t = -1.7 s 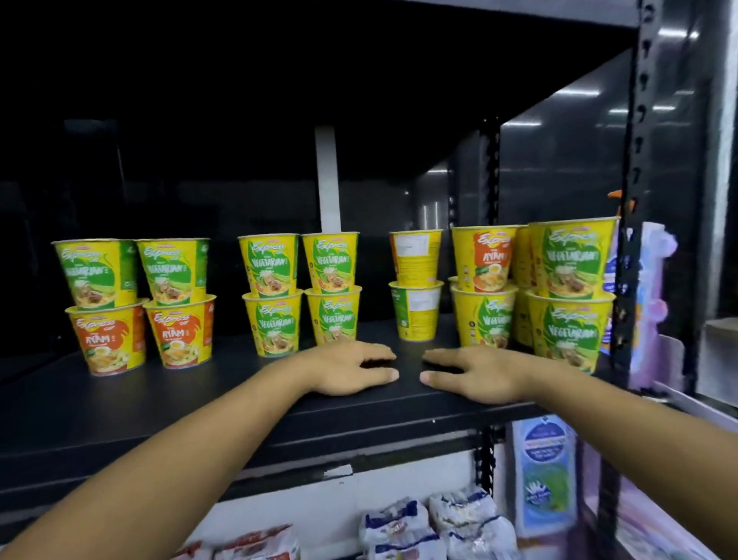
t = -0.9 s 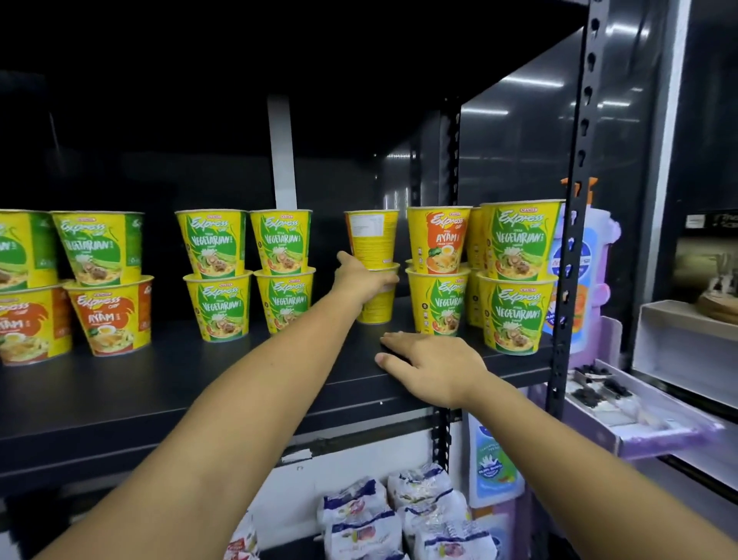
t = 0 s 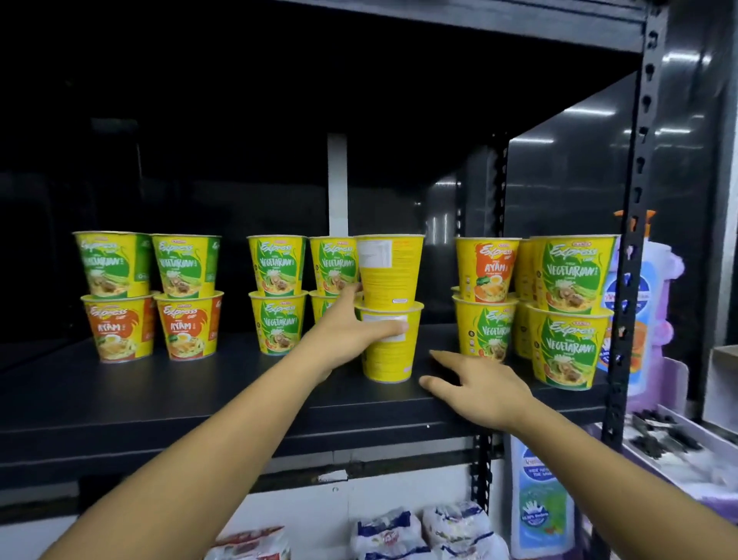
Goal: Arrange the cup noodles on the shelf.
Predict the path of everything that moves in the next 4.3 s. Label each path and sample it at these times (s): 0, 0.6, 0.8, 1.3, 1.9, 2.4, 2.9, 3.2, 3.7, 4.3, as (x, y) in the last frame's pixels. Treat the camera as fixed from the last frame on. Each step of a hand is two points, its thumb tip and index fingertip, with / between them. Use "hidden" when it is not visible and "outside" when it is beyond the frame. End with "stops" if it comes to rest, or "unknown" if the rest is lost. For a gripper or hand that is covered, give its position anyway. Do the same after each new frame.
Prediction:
orange Ayam noodle cup: (389, 270) (359, 271) (354, 270) (348, 270) (352, 271) (346, 270) stops
green Vegetarian noodle cup: (389, 343) (358, 347) (352, 346) stops
left hand: (408, 325)/(377, 285) (312, 373)/(308, 356) (314, 372)/(309, 359) (313, 373)/(309, 359) (313, 371)/(310, 359) (308, 370)/(307, 365) (311, 301)/(304, 279) (357, 289)/(345, 260) stops
right hand: (422, 376)/(430, 347) (351, 368)/(352, 318) (338, 360)/(353, 317) (333, 361)/(358, 315) (335, 372)/(361, 318) (343, 379)/(357, 331) (334, 367)/(348, 331) (334, 367)/(348, 330) (334, 372)/(350, 328) (336, 372)/(357, 327)

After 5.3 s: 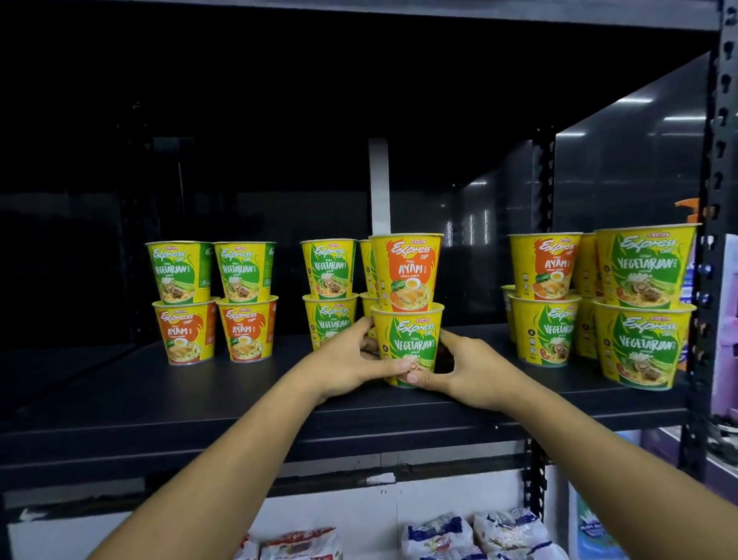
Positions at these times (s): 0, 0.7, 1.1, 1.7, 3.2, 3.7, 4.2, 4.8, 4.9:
orange Ayam noodle cup: (406, 271) (441, 269) (469, 266) (477, 265) stops
green Vegetarian noodle cup: (407, 346) (442, 339) (469, 327) (476, 319) stops
orange Ayam noodle cup: (544, 266) (544, 266) (544, 266) (544, 266) (544, 266) (544, 266) (539, 266) (406, 271) (397, 272)
green Vegetarian noodle cup: (543, 331) (543, 331) (543, 331) (543, 331) (543, 331) (546, 329) (539, 331) (407, 345) (399, 345)
left hand: (409, 367)/(397, 327) (463, 352)/(431, 313) (491, 337)/(451, 309) (494, 330)/(464, 310) (509, 347)/(494, 331) (572, 323)/(514, 298) (564, 327)/(524, 306) (420, 337)/(396, 310) (410, 339)/(387, 317)
right hand: (406, 376)/(412, 340) (483, 377)/(474, 366) (497, 377)/(477, 362) (497, 376)/(478, 359) (524, 377)/(516, 364) (526, 378)/(515, 367) (531, 382)/(513, 374) (447, 379)/(452, 354) (416, 382)/(424, 348)

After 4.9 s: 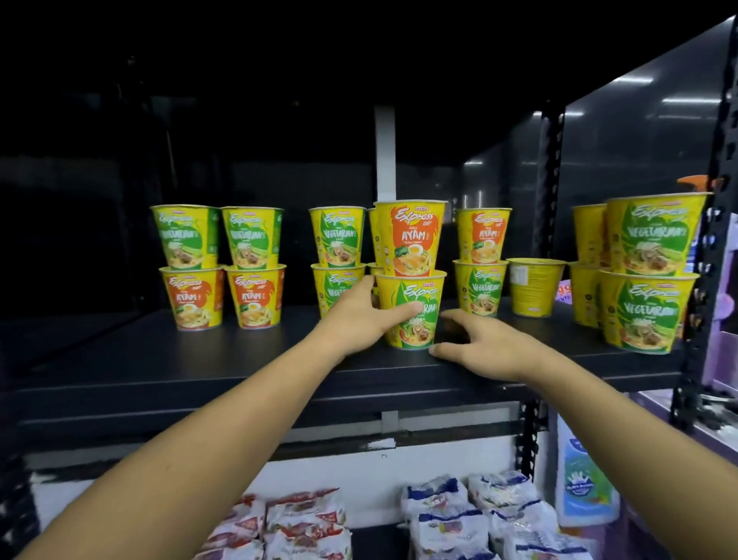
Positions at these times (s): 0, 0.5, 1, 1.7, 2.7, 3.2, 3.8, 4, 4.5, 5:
orange Ayam noodle cup: (411, 238) (393, 238) (391, 238) (389, 238) (303, 312) (304, 313) (225, 316) (190, 318) (186, 315) (182, 313)
green Vegetarian noodle cup: (411, 311) (393, 311) (391, 311) (395, 311) (390, 309) (385, 309) (297, 312) (261, 312) (253, 312) (248, 310)
left hand: (423, 304)/(399, 284) (372, 339)/(366, 338) (346, 293)/(344, 303) (413, 229)/(377, 218) (322, 312)/(285, 285) (317, 317)/(286, 286) (229, 330)/(203, 299) (187, 332)/(164, 301) (176, 331)/(155, 303) (170, 331)/(150, 306)
right hand: (427, 345)/(434, 314) (383, 323)/(403, 289) (386, 329)/(402, 294) (387, 328)/(402, 295) (387, 331)/(400, 295) (381, 333)/(393, 297) (288, 341)/(309, 307) (248, 344)/(277, 307) (244, 344)/(264, 317) (238, 340)/(262, 322)

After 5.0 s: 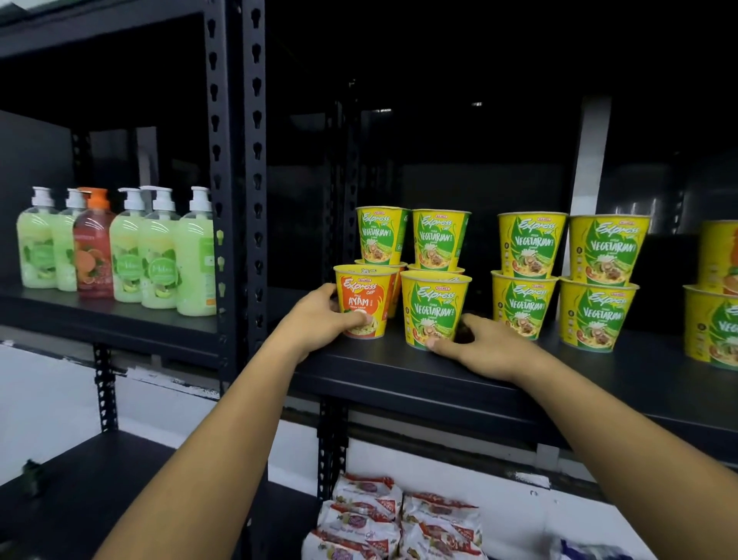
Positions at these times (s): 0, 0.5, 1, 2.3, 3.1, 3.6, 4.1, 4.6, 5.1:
green Vegetarian noodle cup: outside outside outside outside outside outside outside outside (656, 255)
green Vegetarian noodle cup: outside outside outside outside outside outside outside outside (652, 346)
left hand: (370, 318)/(355, 294) (371, 314)/(351, 289) (370, 313)/(354, 289) (419, 352)/(413, 355) outside outside outside outside (580, 369)/(567, 359)
right hand: (428, 338)/(444, 324) (422, 337)/(445, 322) (422, 336)/(448, 319) (472, 360)/(480, 367) outside outside outside outside (610, 345)/(648, 317)

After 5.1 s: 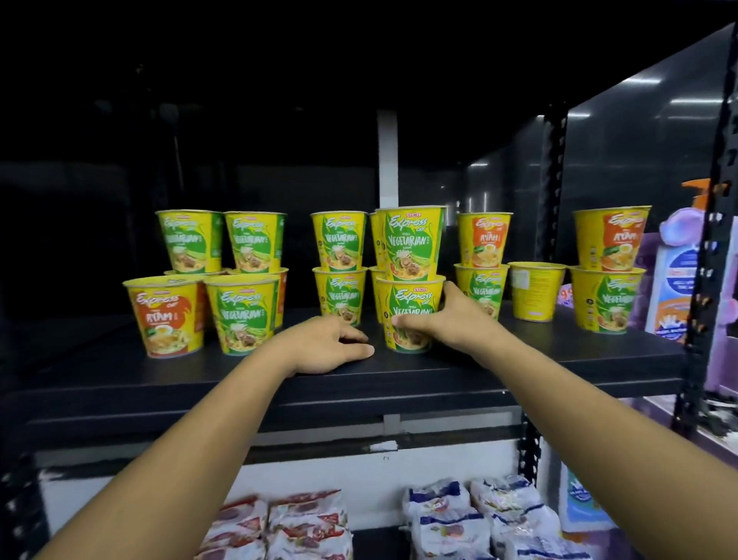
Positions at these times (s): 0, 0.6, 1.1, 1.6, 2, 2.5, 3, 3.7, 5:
green Vegetarian noodle cup: (411, 242) (394, 243) (393, 243) (375, 228) (332, 253) (340, 308) stops
green Vegetarian noodle cup: (409, 315) (395, 315) (395, 315) (395, 314) (407, 310) (411, 310) (410, 310) stops
left hand: (375, 344)/(371, 337) (364, 337)/(361, 313) (405, 256)/(368, 234) (399, 245)/(368, 228) (355, 269)/(323, 249) (360, 325)/(322, 296) (358, 328)/(325, 300) (351, 326)/(323, 297) (346, 315)/(324, 295)
right hand: (388, 320)/(421, 292) (380, 327)/(403, 300) (380, 327)/(402, 302) (380, 328)/(401, 303) (393, 326)/(415, 301) (399, 325)/(419, 300) (398, 331)/(424, 294) (398, 326)/(415, 310) (397, 330)/(415, 308)

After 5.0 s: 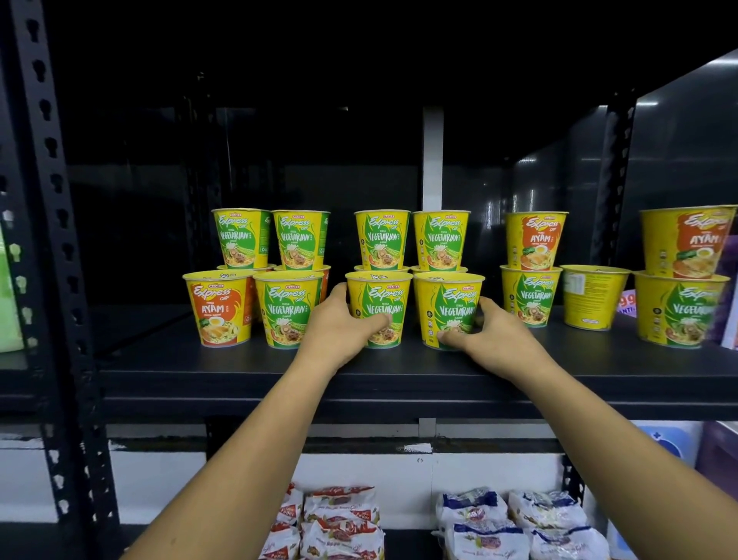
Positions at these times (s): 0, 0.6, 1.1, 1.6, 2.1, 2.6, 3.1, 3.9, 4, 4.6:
yellow and green noodle cup with white sticker: (593, 297) (593, 297) (593, 297) (593, 297) (593, 297) (593, 297) (597, 298) (606, 301) (608, 302) (596, 312)
left hand: (388, 315)/(367, 293) (383, 299)/(351, 290) (419, 347)/(406, 352) (520, 366)/(511, 363) (601, 358)/(592, 344) (617, 297)/(601, 280) (615, 281)/(601, 272) (606, 279)/(603, 276) (605, 280)/(602, 277) (574, 287)/(584, 279)
right hand: (440, 332)/(459, 310) (442, 328)/(469, 301) (449, 324)/(480, 296) (534, 353)/(542, 357) (633, 354)/(631, 362) (652, 353)/(646, 350) (661, 298)/outside (678, 298)/outside (678, 298)/outside (665, 312)/(678, 271)

